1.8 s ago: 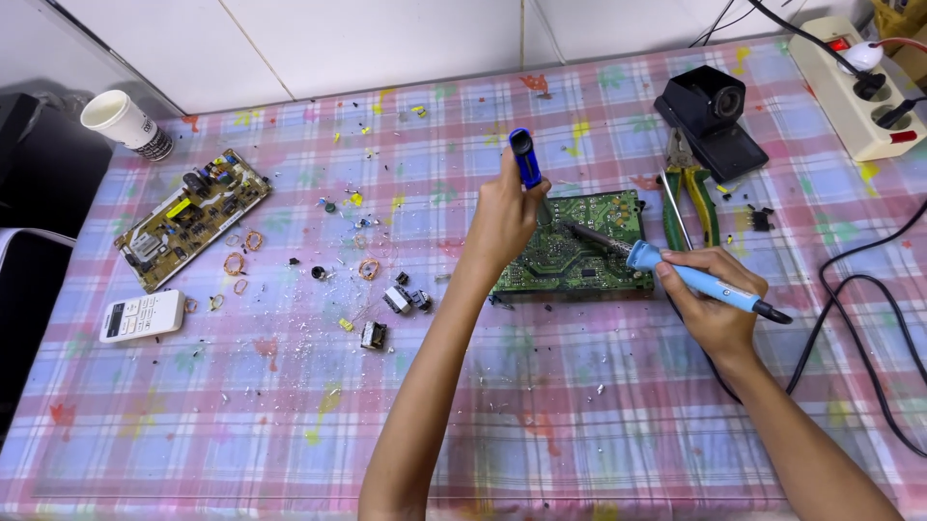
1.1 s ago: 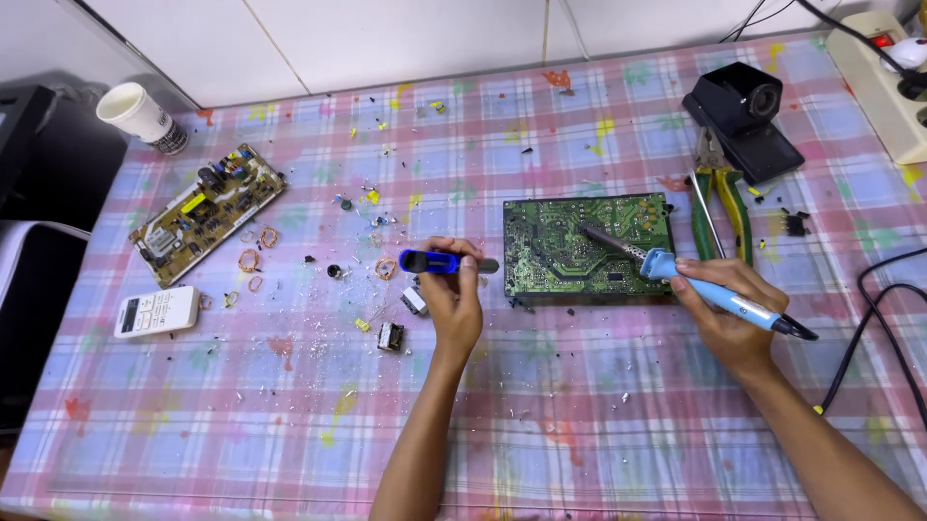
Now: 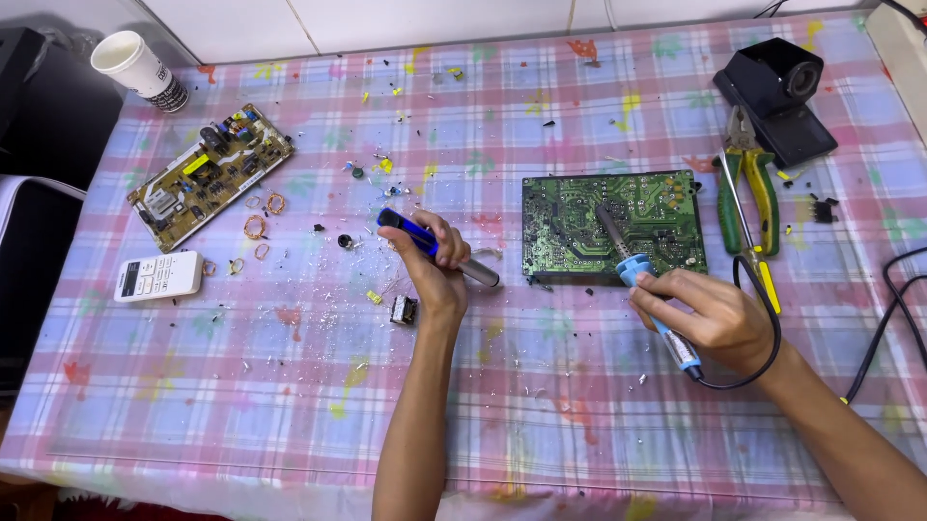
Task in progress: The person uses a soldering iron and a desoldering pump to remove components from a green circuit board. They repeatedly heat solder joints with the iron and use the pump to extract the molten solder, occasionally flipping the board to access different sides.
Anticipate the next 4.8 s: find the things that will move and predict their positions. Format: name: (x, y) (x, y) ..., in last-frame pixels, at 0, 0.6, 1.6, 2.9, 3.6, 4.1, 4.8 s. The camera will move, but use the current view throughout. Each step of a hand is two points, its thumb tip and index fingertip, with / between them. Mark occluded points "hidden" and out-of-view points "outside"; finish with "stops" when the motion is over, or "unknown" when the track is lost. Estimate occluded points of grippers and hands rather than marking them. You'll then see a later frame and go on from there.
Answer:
light blue soldering iron: (646, 288) (654, 281) (698, 261) (691, 265) (687, 272) (693, 265) (735, 244)
blue and grey desoldering pump: (437, 247) (491, 218) (487, 230) (511, 231) (505, 229) (506, 229) (540, 213)
left hand: (387, 232)/(440, 240) (501, 231)/(478, 234) (505, 232)/(474, 227) (532, 238)/(508, 216) (525, 234)/(502, 213) (527, 235)/(504, 214) (547, 221)/(532, 209)
right hand: (643, 301)/(636, 293) (649, 292)/(642, 281) (686, 266)/(693, 259) (674, 272)/(679, 262) (673, 281)/(678, 272) (679, 283)/(678, 270) (718, 244)/(728, 235)

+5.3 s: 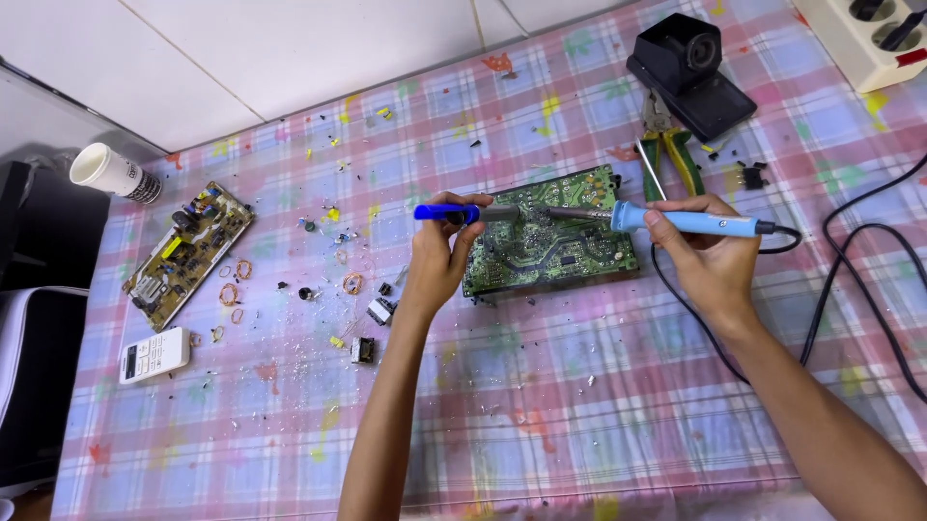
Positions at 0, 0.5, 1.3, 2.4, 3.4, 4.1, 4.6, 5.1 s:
light blue soldering iron: (655, 219) (657, 216) (657, 219) (650, 229) (641, 218) (640, 220) (638, 212) (630, 226)
blue and grey desoldering pump: (468, 214) (457, 211) (463, 219) (454, 257) (441, 257) stops
left hand: (476, 223)/(463, 205) (461, 218)/(446, 204) (469, 228)/(457, 215) (465, 260)/(453, 246) (451, 262)/(437, 247) stops
right hand: (650, 216)/(658, 209) (647, 209)/(657, 204) (648, 211)/(657, 207) (646, 224)/(652, 219) (642, 208)/(654, 211) (637, 211)/(648, 212) (636, 201)/(649, 203) (626, 214)/(637, 215)

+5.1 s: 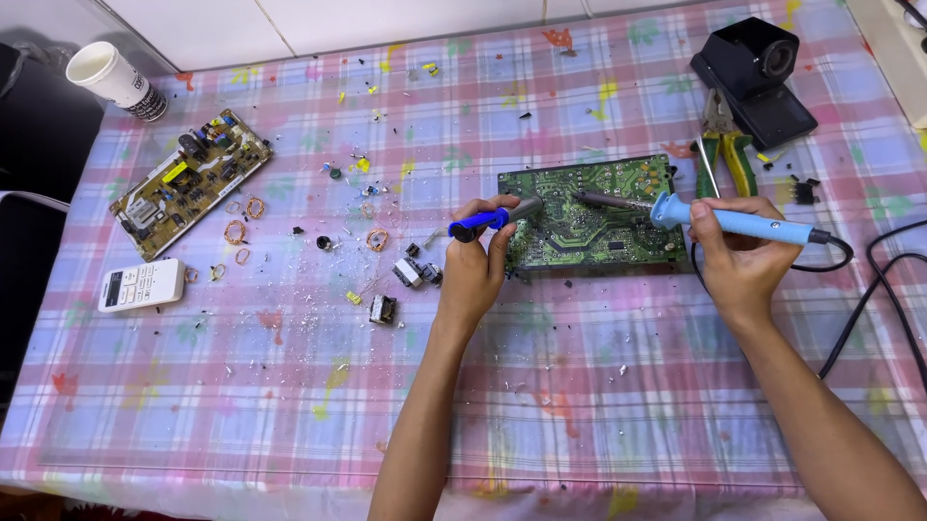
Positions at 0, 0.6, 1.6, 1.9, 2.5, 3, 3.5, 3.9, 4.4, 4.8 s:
light blue soldering iron: (698, 216) (692, 223) (698, 208) (703, 210) (691, 215) (689, 220) (677, 234) (624, 273) (672, 238) (680, 230)
right hand: (697, 202)/(706, 206) (682, 217)/(696, 211) (698, 199)/(706, 198) (703, 203)/(710, 200) (690, 209)/(697, 204) (687, 216)/(696, 212) (671, 231)/(683, 229) (619, 279)/(619, 282) (669, 233)/(679, 232) (682, 223)/(694, 221)

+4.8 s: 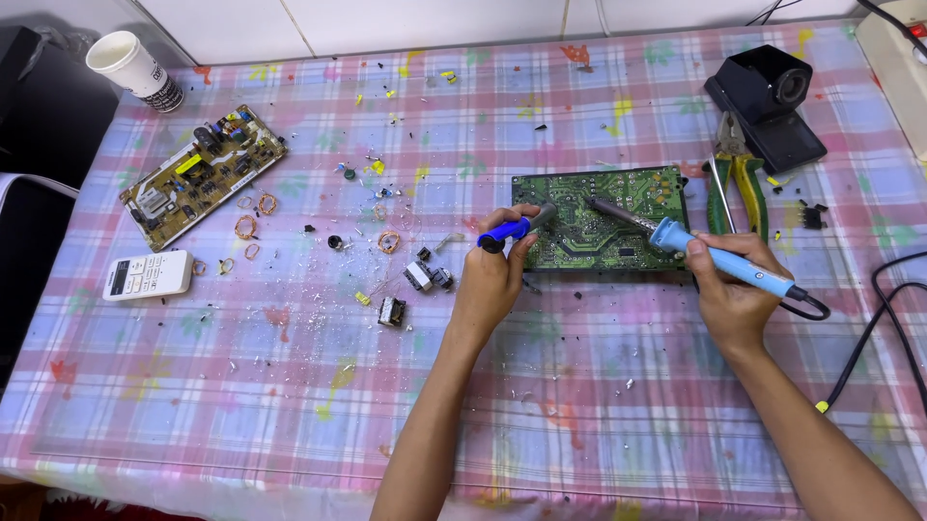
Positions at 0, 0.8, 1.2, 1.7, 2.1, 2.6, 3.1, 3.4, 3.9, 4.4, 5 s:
light blue soldering iron: (694, 247) (691, 173) (700, 143) (705, 143) (704, 141) (707, 141) (707, 141) (707, 141) (706, 139) (697, 162) (688, 204)
right hand: (696, 241)/(707, 240) (681, 161)/(694, 165) (692, 127)/(700, 136) (695, 126)/(702, 134) (698, 125)/(705, 132) (697, 125)/(706, 131) (697, 128)/(706, 134) (696, 127)/(705, 133) (696, 128)/(705, 134) (682, 158)/(695, 160) (674, 201)/(679, 201)

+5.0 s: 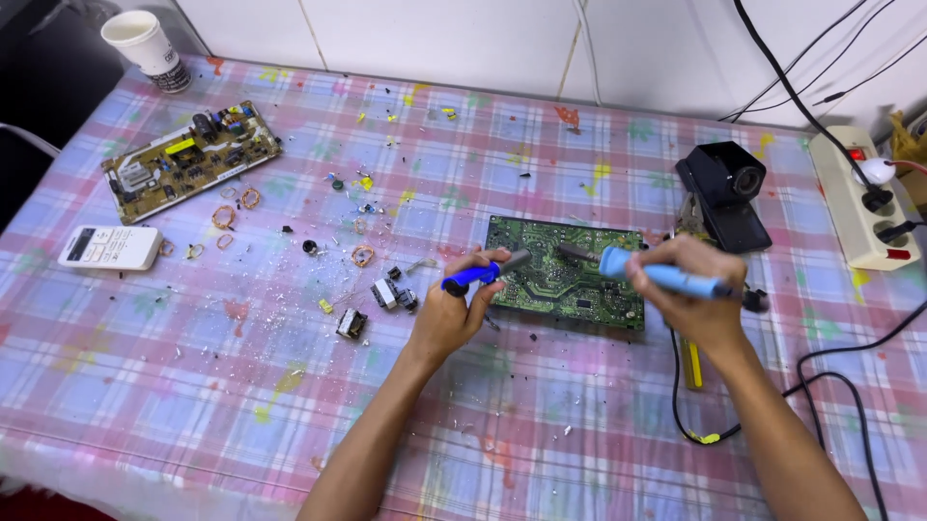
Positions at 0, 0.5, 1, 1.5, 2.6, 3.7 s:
light blue soldering iron: (642, 269) (592, 335) (600, 338) (610, 333) (616, 329) (652, 303)
left hand: (508, 281)/(491, 264) (501, 274)/(484, 258) (494, 270)/(480, 254) stops
right hand: (630, 264)/(635, 265) (587, 338)/(579, 340) (592, 343)/(589, 344) (601, 339)/(600, 343) (610, 336)/(608, 340) (650, 299)/(657, 297)

